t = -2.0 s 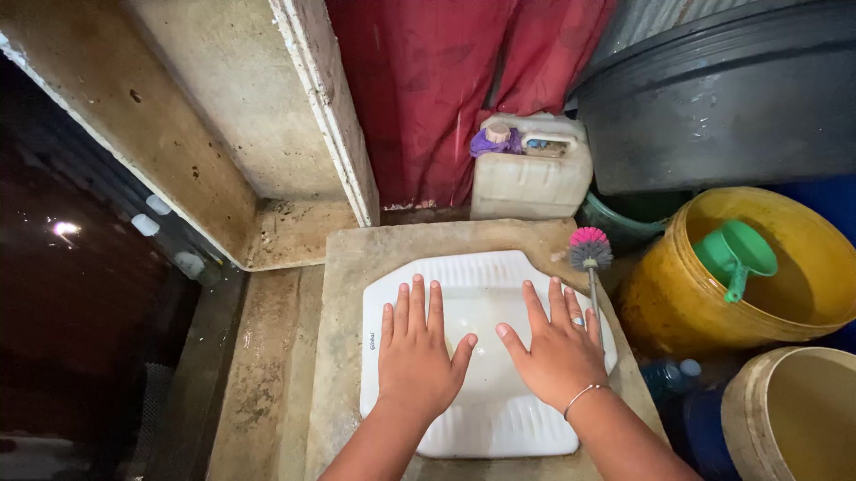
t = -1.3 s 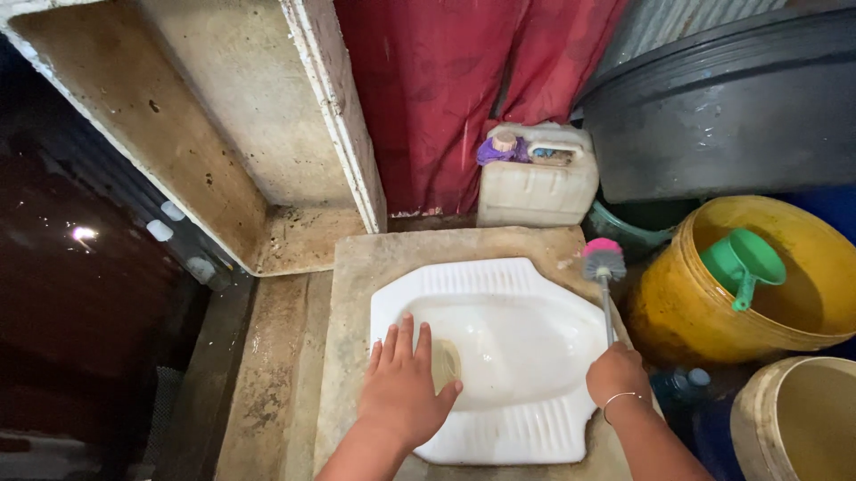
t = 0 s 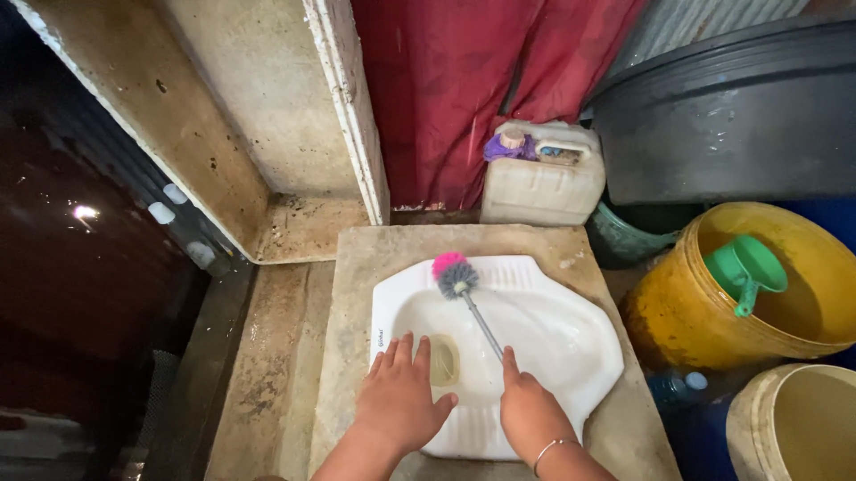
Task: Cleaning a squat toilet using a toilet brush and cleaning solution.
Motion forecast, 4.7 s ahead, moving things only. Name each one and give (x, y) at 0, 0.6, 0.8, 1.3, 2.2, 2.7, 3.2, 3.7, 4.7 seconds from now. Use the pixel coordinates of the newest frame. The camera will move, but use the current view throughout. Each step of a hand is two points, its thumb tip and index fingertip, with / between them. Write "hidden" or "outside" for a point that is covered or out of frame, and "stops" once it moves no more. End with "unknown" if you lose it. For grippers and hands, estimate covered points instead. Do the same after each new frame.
pink and grey toilet brush: (473, 309) (491, 307) (477, 308) (495, 308) (449, 325) (561, 309) (509, 317) (478, 315) (537, 311)
left hand: (453, 399)/(419, 338) (456, 423)/(429, 356) (458, 414)/(429, 351) (440, 389)/(416, 330) (412, 324)/(368, 274) (409, 331)/(364, 279) (411, 336)/(368, 279) (415, 337)/(369, 284) (426, 349)/(388, 289)
right hand: (518, 398)/(515, 348) (525, 377)/(529, 354) (512, 380)/(513, 357) (527, 375)/(530, 358) (499, 396)/(498, 369) (569, 377)/(576, 362) (542, 391)/(542, 367) (519, 381)/(518, 357) (556, 375)/(555, 356)

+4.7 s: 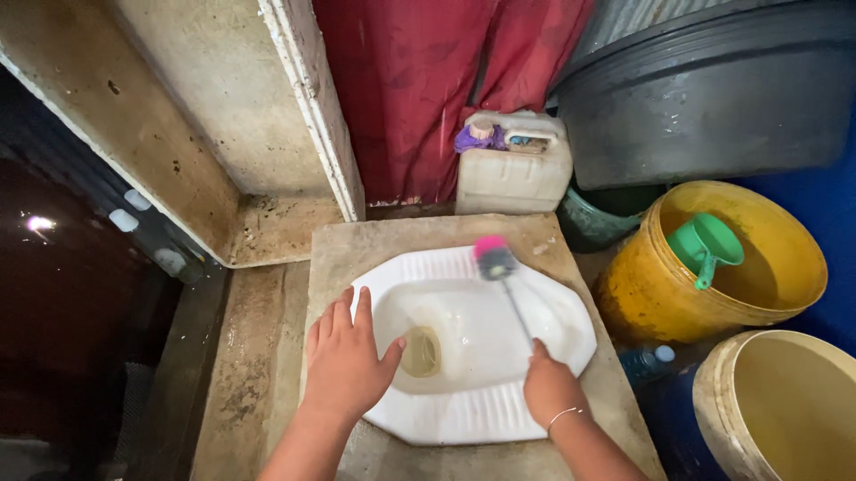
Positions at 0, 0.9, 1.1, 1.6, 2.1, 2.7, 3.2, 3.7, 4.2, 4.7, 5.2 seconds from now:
pink and grey toilet brush: (511, 298) (518, 289) (470, 303) (505, 295) (419, 295) (472, 321) (416, 292) (410, 294) (426, 301) (438, 310) (414, 311)
bottle of blue cleaning solution: (642, 363) (642, 363) (642, 363) (642, 363) (642, 363) (642, 363) (642, 363) (637, 352) (634, 350) (649, 292) (593, 372)
left hand: (401, 342)/(360, 285) (411, 347)/(376, 290) (441, 365)/(407, 312) (468, 371)/(439, 333) (425, 347)/(428, 360) (463, 372)/(457, 383) (417, 343)/(414, 349) (411, 342)/(407, 353) (419, 351)/(416, 359) (431, 357)/(426, 368) (411, 361)/(409, 368)
right hand: (532, 359)/(531, 342) (532, 356)/(539, 337) (496, 371)/(498, 350) (513, 360)/(516, 343) (485, 359)/(518, 326) (634, 355)/(665, 355) (646, 369)/(662, 359) (630, 362)/(666, 360) (631, 341)/(656, 348) (679, 284)/(693, 278) (597, 337)/(601, 324)

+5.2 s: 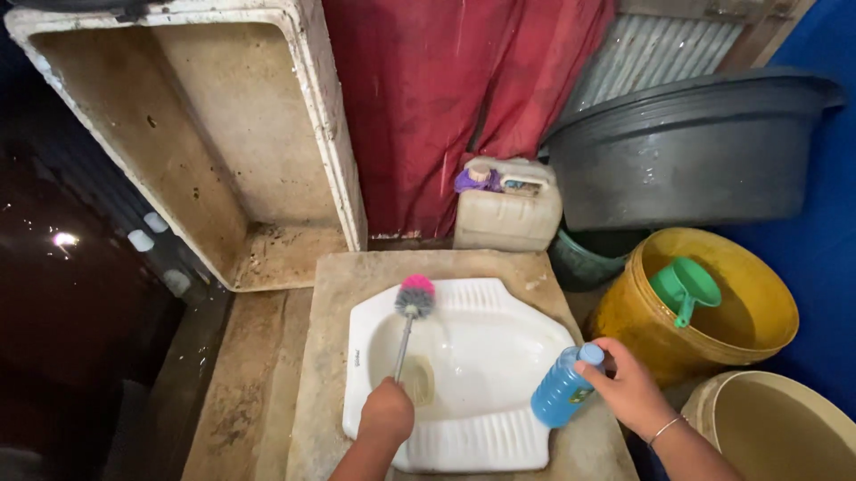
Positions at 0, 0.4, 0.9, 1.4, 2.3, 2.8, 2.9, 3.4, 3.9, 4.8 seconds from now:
pink and grey toilet brush: (405, 334) (430, 327) (416, 323) (409, 323) (442, 336) (470, 320) (433, 314) (477, 316) (414, 322) (441, 329)
bottle of blue cleaning solution: (566, 386) (555, 385) (551, 363) (548, 344) (556, 407) (562, 391) (567, 392) (564, 390) (561, 391) (558, 399)
left hand: (400, 383)/(398, 391) (414, 382)/(412, 384) (405, 371)/(404, 378) (401, 374)/(399, 379) (417, 378)/(414, 381) (447, 363)/(444, 364) (412, 362)/(411, 364) (457, 359)/(451, 358) (403, 371)/(401, 375) (416, 377)/(415, 385)
right hand: (579, 365)/(583, 352) (568, 372)/(575, 351) (541, 364)/(546, 339) (562, 361)/(566, 331) (549, 419)/(559, 395) (539, 412)/(551, 391) (540, 410)/(550, 389) (540, 415)/(551, 393) (533, 407)/(544, 386) (522, 411)/(535, 390)

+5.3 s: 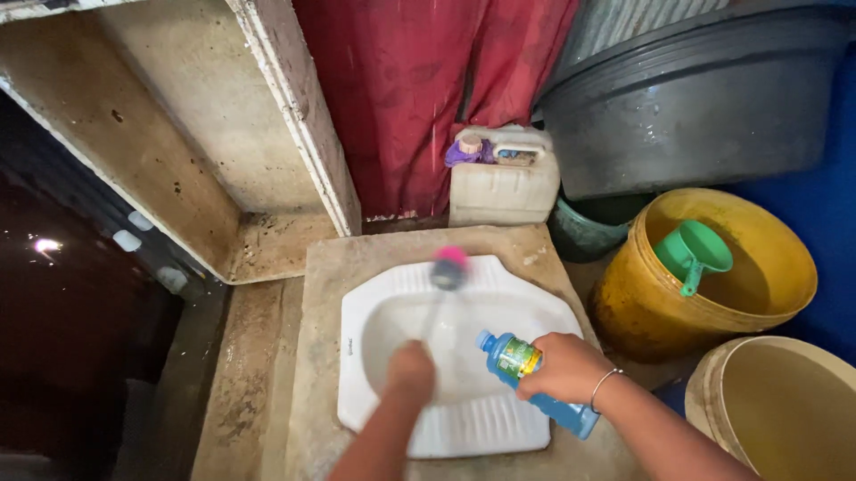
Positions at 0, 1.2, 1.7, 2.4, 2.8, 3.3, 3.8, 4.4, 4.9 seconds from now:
pink and grey toilet brush: (436, 303) (406, 310) (432, 309) (403, 343) (427, 340) (444, 331) (425, 322) (399, 316) (456, 323)
left hand: (421, 353)/(420, 356) (393, 361)/(394, 364) (412, 372)/(405, 363) (369, 375)/(369, 380) (393, 378)/(392, 383) (405, 380)/(403, 384) (407, 375)/(407, 382) (388, 370)/(388, 374) (436, 373)/(434, 375)
right hand: (524, 395)/(537, 374) (523, 390)/(535, 374) (524, 386)/(538, 372) (527, 386)/(539, 370) (519, 392)/(532, 374) (516, 409)/(528, 392) (513, 399)/(527, 382) stops

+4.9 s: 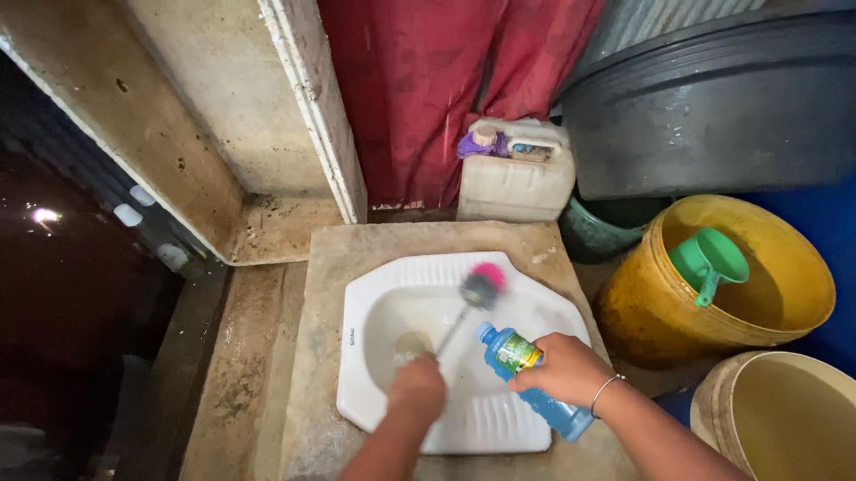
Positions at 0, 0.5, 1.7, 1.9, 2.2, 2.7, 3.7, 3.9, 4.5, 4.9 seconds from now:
pink and grey toilet brush: (460, 318) (439, 316) (408, 325) (421, 326) (470, 316) (462, 317) (389, 311) (397, 312) (375, 354) (433, 331)
bottle of blue cleaning solution: (535, 381) (523, 391) (524, 397) (530, 389) (528, 389) (528, 383) (526, 381) (519, 387) (530, 384) (529, 379)
left hand: (438, 368)/(436, 369) (410, 369)/(410, 374) (382, 373)/(380, 377) (394, 375)/(392, 379) (443, 359)/(438, 364) (442, 369)/(439, 372) (369, 361)/(368, 363) (379, 367)/(378, 368) (343, 408)/(343, 404) (399, 367)/(396, 377)
right hand: (515, 389)/(532, 377) (505, 401)/(517, 385) (505, 408)/(522, 395) (512, 401)/(529, 387) (510, 398)/(525, 384) (510, 389)/(527, 377) (507, 388)/(519, 377) (502, 394)/(520, 382) (513, 389)/(526, 378) (508, 390)/(522, 376)

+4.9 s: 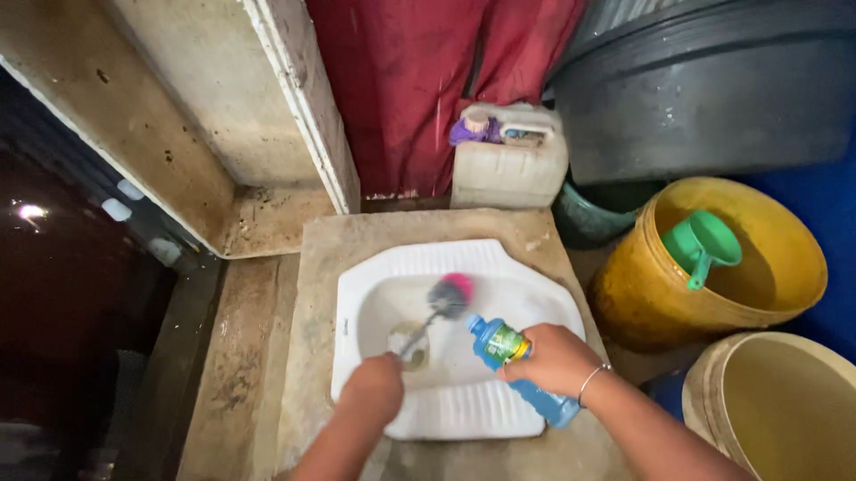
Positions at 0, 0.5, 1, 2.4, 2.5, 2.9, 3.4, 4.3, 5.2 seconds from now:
pink and grey toilet brush: (428, 323) (390, 299) (391, 307) (470, 303) (465, 300) (488, 295) (448, 298) (492, 294) (448, 320)
bottle of blue cleaning solution: (523, 369) (515, 365) (512, 373) (477, 396) (472, 392) (491, 408) (414, 385) (383, 360) (354, 351)
left hand: (394, 360)/(392, 370) (370, 355)/(371, 357) (373, 357)/(373, 358) (499, 426)/(490, 378) (493, 426)/(485, 379) (499, 453)/(489, 382) (427, 409)/(406, 389) (398, 385)/(363, 366) (369, 377)/(332, 351)
right hand: (503, 380)/(517, 366) (495, 372)/(510, 364) (490, 373)/(497, 368) (486, 350)/(453, 365) (496, 332)/(451, 363) (483, 339)/(477, 336) (491, 337)/(489, 333) (520, 332)/(525, 348) (489, 358)/(501, 375)

